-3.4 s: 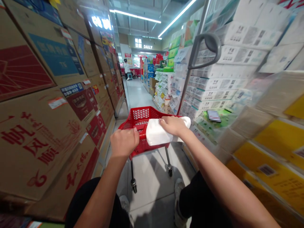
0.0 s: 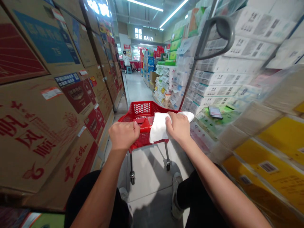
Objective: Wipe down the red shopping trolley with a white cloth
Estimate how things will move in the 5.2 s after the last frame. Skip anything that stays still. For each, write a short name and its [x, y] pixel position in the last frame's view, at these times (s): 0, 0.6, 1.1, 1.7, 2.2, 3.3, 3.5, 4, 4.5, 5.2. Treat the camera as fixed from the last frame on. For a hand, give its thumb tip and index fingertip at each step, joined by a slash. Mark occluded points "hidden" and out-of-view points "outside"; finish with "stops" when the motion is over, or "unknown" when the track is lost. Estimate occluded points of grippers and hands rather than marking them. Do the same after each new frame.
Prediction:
red shopping trolley: [145, 122] [142, 120] [144, 122] [145, 123] [148, 123] [148, 123] [148, 124] [148, 118] [142, 115] [144, 126]
white cloth: [162, 126] [156, 130] [159, 128] [160, 129] [171, 127] [172, 129] [165, 134] [154, 137] [147, 145] [185, 138]
left hand: [135, 123]/[132, 129] [133, 123]/[130, 129] [135, 123]/[132, 128] [133, 124]/[130, 130] [133, 124]/[130, 130] [124, 123]/[122, 129] [118, 121]/[119, 126] [131, 124]/[136, 117] [138, 134]/[139, 123] [149, 145]/[141, 140]
right hand: [167, 118]/[167, 116] [155, 120]/[156, 117] [161, 121]/[157, 116] [161, 120]/[160, 118] [174, 123]/[172, 119] [176, 123]/[175, 124] [170, 125]/[173, 129] [159, 131]/[161, 132] [156, 144]/[155, 132] [186, 126]/[183, 124]

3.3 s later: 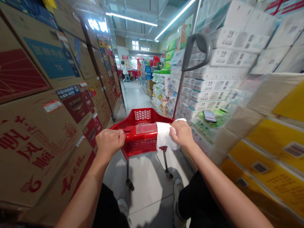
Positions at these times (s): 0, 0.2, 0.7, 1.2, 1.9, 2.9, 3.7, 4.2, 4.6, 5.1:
red shopping trolley: [144, 130] [144, 131] [143, 125] [137, 123] [139, 133] [137, 139] [145, 137] [142, 142] [142, 141] [144, 137]
white cloth: [167, 134] [160, 140] [149, 143] [142, 151] [180, 143] [160, 129] [141, 147] [171, 148] [162, 146] [140, 146]
left hand: [121, 131]/[119, 137] [115, 129]/[116, 134] [127, 132]/[132, 125] [134, 141]/[135, 130] [143, 151]/[137, 147] [117, 124]/[116, 126] [112, 120]/[120, 125] [101, 119]/[108, 125] [102, 118]/[109, 123] [106, 117]/[112, 122]
right hand: [170, 128]/[170, 129] [165, 131]/[167, 135] [153, 137]/[156, 138] [151, 150]/[150, 138] [180, 131]/[177, 129] [162, 120]/[158, 121] [133, 142]/[137, 144] [169, 141]/[172, 143] [155, 145]/[160, 142] [135, 144]/[142, 142]

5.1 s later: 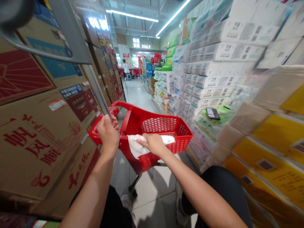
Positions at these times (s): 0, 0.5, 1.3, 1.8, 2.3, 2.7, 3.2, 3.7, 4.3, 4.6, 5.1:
red shopping trolley: [146, 134] [148, 136] [146, 135] [147, 133] [150, 127] [150, 128] [152, 127] [152, 124] [151, 125] stops
white cloth: [143, 144] [174, 141] [160, 140] [167, 139] [147, 138] [166, 136] [176, 134] [150, 136] [174, 134] [167, 135] [159, 136]
left hand: [108, 115]/[115, 120] [110, 113]/[116, 119] [115, 114]/[120, 120] [116, 112]/[122, 117] [119, 111]/[123, 117] [122, 110]/[126, 116] [125, 110]/[128, 115] [124, 110]/[126, 116] [124, 110]/[128, 115] [123, 110]/[127, 115] [122, 110]/[125, 116]
right hand: [138, 141]/[145, 140] [170, 139]/[176, 137] [156, 139]/[163, 137] [161, 137]/[167, 135] [143, 137]/[150, 135] [162, 135]/[169, 133] [173, 132]/[179, 131] [145, 135]/[150, 134] [170, 133]/[175, 131] [163, 134]/[168, 132] [157, 134]/[161, 134]

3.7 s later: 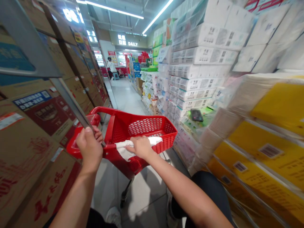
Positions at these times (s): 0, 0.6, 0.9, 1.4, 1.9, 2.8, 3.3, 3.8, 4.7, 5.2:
red shopping trolley: [129, 137] [129, 139] [127, 140] [126, 140] [126, 142] [125, 143] [124, 142] [124, 143] [128, 144] [128, 142]
white cloth: [131, 147] [159, 140] [152, 143] [141, 146] [151, 144] [159, 143] [129, 151] [159, 143] [161, 144] [126, 152]
left hand: [91, 126]/[97, 132] [93, 126]/[98, 131] [91, 126]/[97, 131] [88, 127]/[95, 133] [89, 125]/[92, 134] stops
right hand: [125, 147]/[132, 144] [155, 140]/[160, 137] [147, 142]/[152, 139] [139, 144]/[145, 143] [145, 139]/[150, 142] [159, 136]/[159, 139] [129, 144]/[132, 147] [160, 137]/[160, 140] [162, 136]/[163, 140] [124, 148]/[129, 145]

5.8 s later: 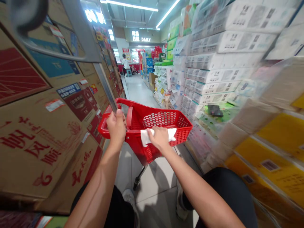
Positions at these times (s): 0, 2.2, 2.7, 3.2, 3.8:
red shopping trolley: [148, 129] [143, 130] [146, 131] [142, 132] [146, 128]
white cloth: [153, 136] [154, 138] [157, 138] [165, 138] [142, 136]
left hand: [120, 109]/[121, 117] [111, 109]/[114, 120] [114, 108]/[118, 116] [109, 109]/[111, 118] [114, 108]/[116, 117]
right hand: [149, 129]/[153, 131] [153, 132]/[156, 135] [157, 131]/[157, 134] [166, 133]/[168, 136] [139, 129]/[141, 132]

